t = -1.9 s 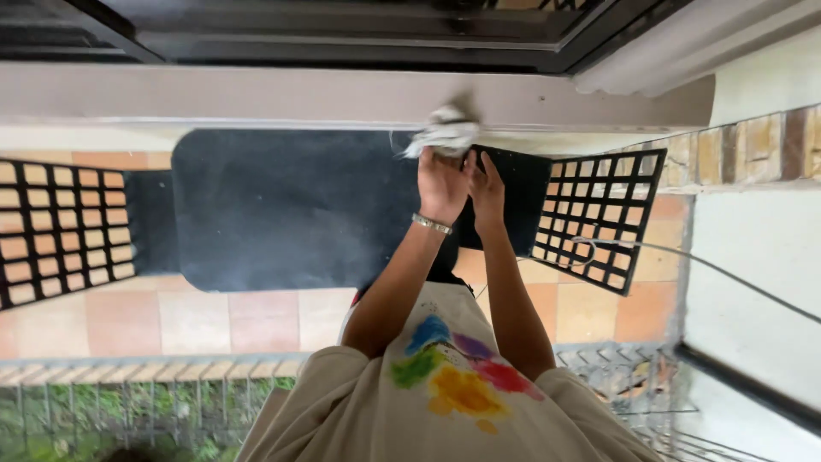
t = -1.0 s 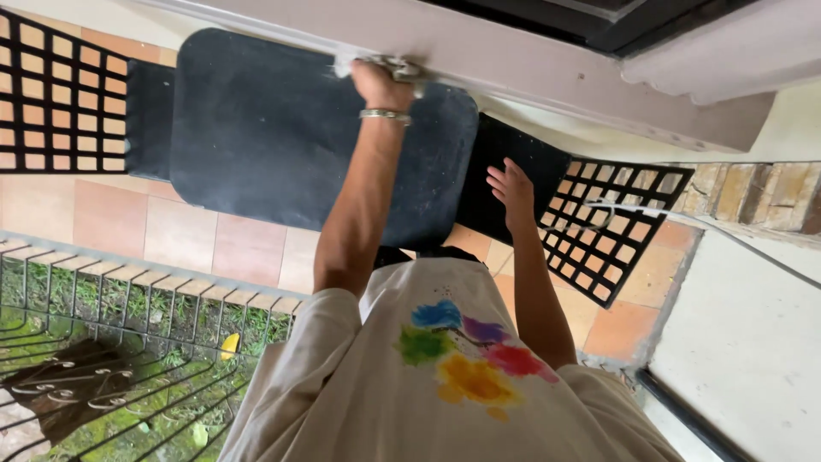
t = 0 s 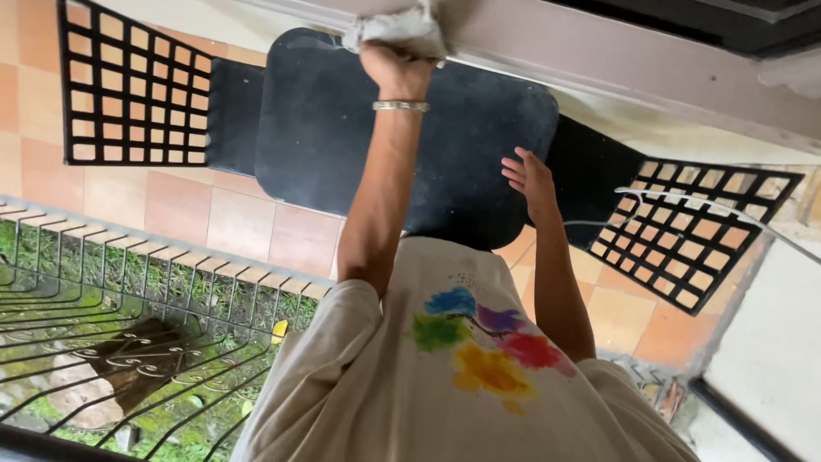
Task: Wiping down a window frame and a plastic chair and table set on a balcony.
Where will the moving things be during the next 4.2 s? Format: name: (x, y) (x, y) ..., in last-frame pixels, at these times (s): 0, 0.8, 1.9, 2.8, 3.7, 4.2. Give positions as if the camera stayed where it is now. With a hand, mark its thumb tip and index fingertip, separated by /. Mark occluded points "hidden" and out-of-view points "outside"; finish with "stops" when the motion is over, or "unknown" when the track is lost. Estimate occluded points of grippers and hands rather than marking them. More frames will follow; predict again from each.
grey-white cleaning cloth: (398, 33) (324, 28) (182, 2) (320, 30) (299, 26) (206, 0)
left hand: (371, 35)/(393, 22) (282, 15)/(304, 10) (186, 8)/outside (305, 17)/(333, 25) (283, 25)/(292, 25) (142, 81)/(139, 63)
right hand: (530, 159)/(515, 154) (479, 168)/(473, 166) (340, 120)/(351, 123) (330, 128)/(339, 127) (299, 52)/(325, 43) outside

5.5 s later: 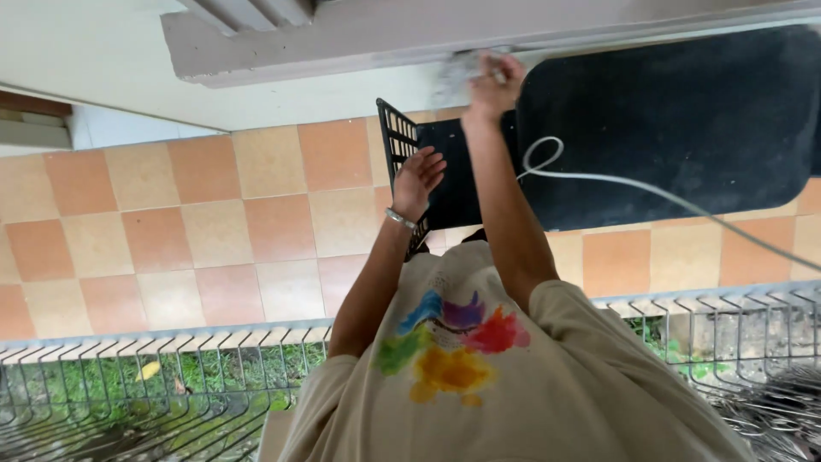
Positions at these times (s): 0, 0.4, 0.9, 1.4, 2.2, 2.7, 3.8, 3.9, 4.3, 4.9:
grey-white cleaning cloth: (464, 74) (516, 57) (561, 46) (471, 64) (253, 86) (196, 92) (183, 67) (187, 72) (167, 50) (217, 72)
left hand: (418, 156)/(433, 151) (393, 167)/(405, 160) (406, 152)/(418, 145) (383, 161)/(393, 151) (235, 154)/(246, 145) (209, 183)/(219, 170) (191, 116)/(171, 68) (191, 121)/(169, 75) (177, 103)/(156, 58) (210, 101)/(209, 79)
right hand: (492, 54)/(507, 59) (532, 50)/(555, 45) (570, 33)/(597, 37) (491, 40)/(506, 43) (261, 67)/(281, 67) (202, 78)/(225, 67) (213, 86)/(213, 82) (222, 88)/(222, 84) (193, 81)/(196, 75) (245, 79)/(269, 70)

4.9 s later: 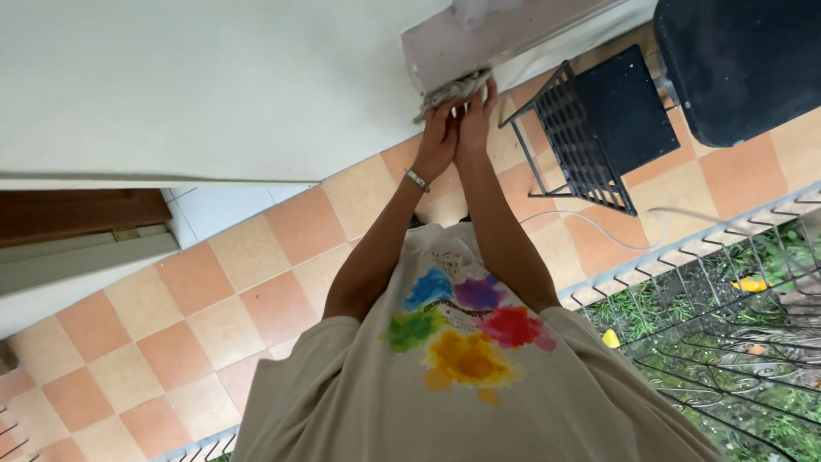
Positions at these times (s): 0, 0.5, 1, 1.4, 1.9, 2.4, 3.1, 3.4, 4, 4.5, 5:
grey-white cleaning cloth: (453, 92) (542, 71) (426, 129) (509, 83) (580, 39) (648, 14) (481, 66) (473, 76) (449, 56) (442, 61) (434, 64)
left hand: (456, 122)/(459, 98) (549, 97)/(558, 75) (463, 150)/(463, 161) (472, 172)/(469, 182) (500, 156)/(505, 158) (560, 115)/(566, 111) (469, 149)/(478, 144) (429, 151)/(441, 146) (438, 66)/(418, 73) (437, 77)/(442, 71) (431, 83)/(427, 69)
right hand: (481, 90)/(489, 75) (608, 33)/(587, 34) (473, 99)/(449, 92) (548, 74)/(518, 74) (626, 20)/(637, 13) outside (471, 92)/(470, 51) (422, 107)/(416, 91) (488, 71)/(475, 64) (525, 105)/(508, 101) (591, 139)/(556, 134)

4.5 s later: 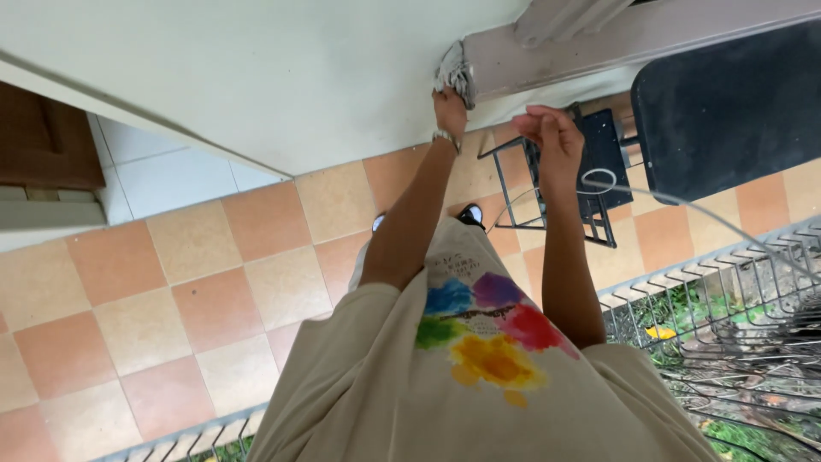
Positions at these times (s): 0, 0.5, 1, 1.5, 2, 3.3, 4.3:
grey-white cleaning cloth: (454, 72) (444, 73) (475, 84) (564, 78) (649, 49) outside outside
left hand: (447, 85)/(451, 81) (438, 90)/(437, 77) (469, 67)/(439, 68) (559, 92)/(568, 54) (643, 64)/(663, 22) outside outside
right hand: (550, 115)/(534, 109) (599, 157)/(567, 148) (551, 157)/(532, 151) (652, 202)/(627, 192) (730, 257)/(706, 245) outside outside

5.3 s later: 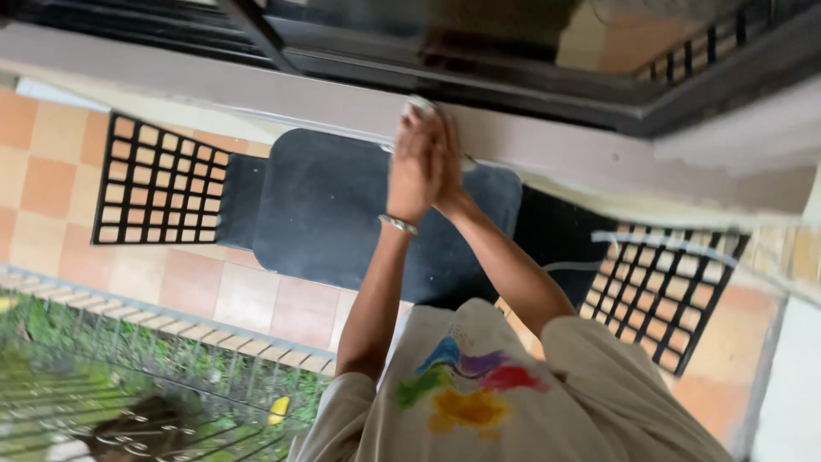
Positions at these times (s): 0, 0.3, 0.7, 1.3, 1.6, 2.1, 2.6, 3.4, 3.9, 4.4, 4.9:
grey-white cleaning cloth: (423, 118) (564, 144) (541, 137) (795, 182) (797, 172) (749, 204) (743, 206) (500, 200) (435, 260) (480, 296) (463, 312)
left hand: (435, 148)/(436, 129) (432, 138)/(408, 111) (420, 151)/(402, 111) (556, 173)/(559, 132) (700, 214)/(730, 182) (633, 236)/(661, 212) (555, 266)/(573, 258) (486, 286)/(487, 279) (428, 281)/(430, 276) (450, 303)/(449, 298) (429, 300)/(430, 290)
right hand: (404, 159)/(406, 126) (535, 173)/(549, 132) (505, 152)/(535, 125) (771, 195)/(798, 173) (760, 186)/(794, 166) (818, 167)/(795, 169) (793, 208)/(794, 212) (527, 178)/(503, 175) (457, 243)/(439, 245) (523, 273)/(502, 270) (537, 292)/(476, 283)

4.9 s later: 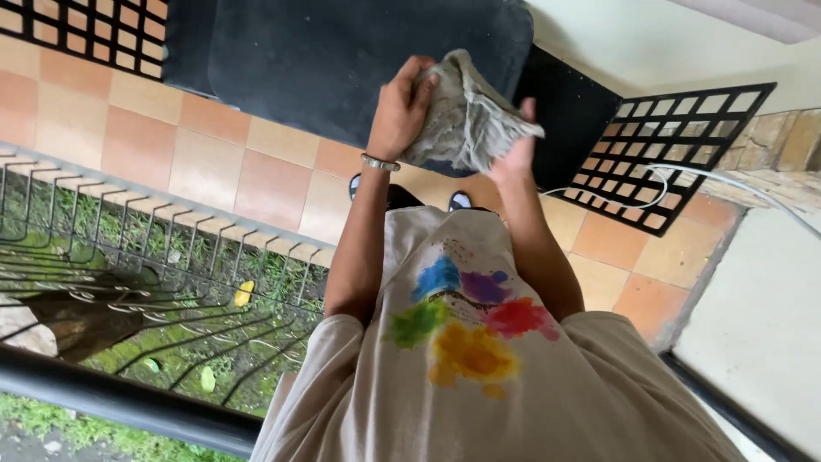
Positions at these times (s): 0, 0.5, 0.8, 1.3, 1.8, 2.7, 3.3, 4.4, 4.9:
grey-white cleaning cloth: (467, 115) (310, 80) (326, 59) (342, 41) (280, 30) outside (182, 1) (205, 34) (269, 58)
left hand: (434, 81)/(435, 70) (266, 33)/(271, 24) (267, 16)/outside (266, 0)/outside outside outside outside (189, 8)/(205, 5) (230, 55)/(224, 42)
right hand: (554, 100)/(481, 97) (369, 79)/(377, 62) (371, 70)/(381, 68) (408, 67)/(418, 53) (310, 13)/(309, 3) (200, 4)/outside (273, 18)/(272, 7) (214, 10)/outside (276, 62)/(296, 42)

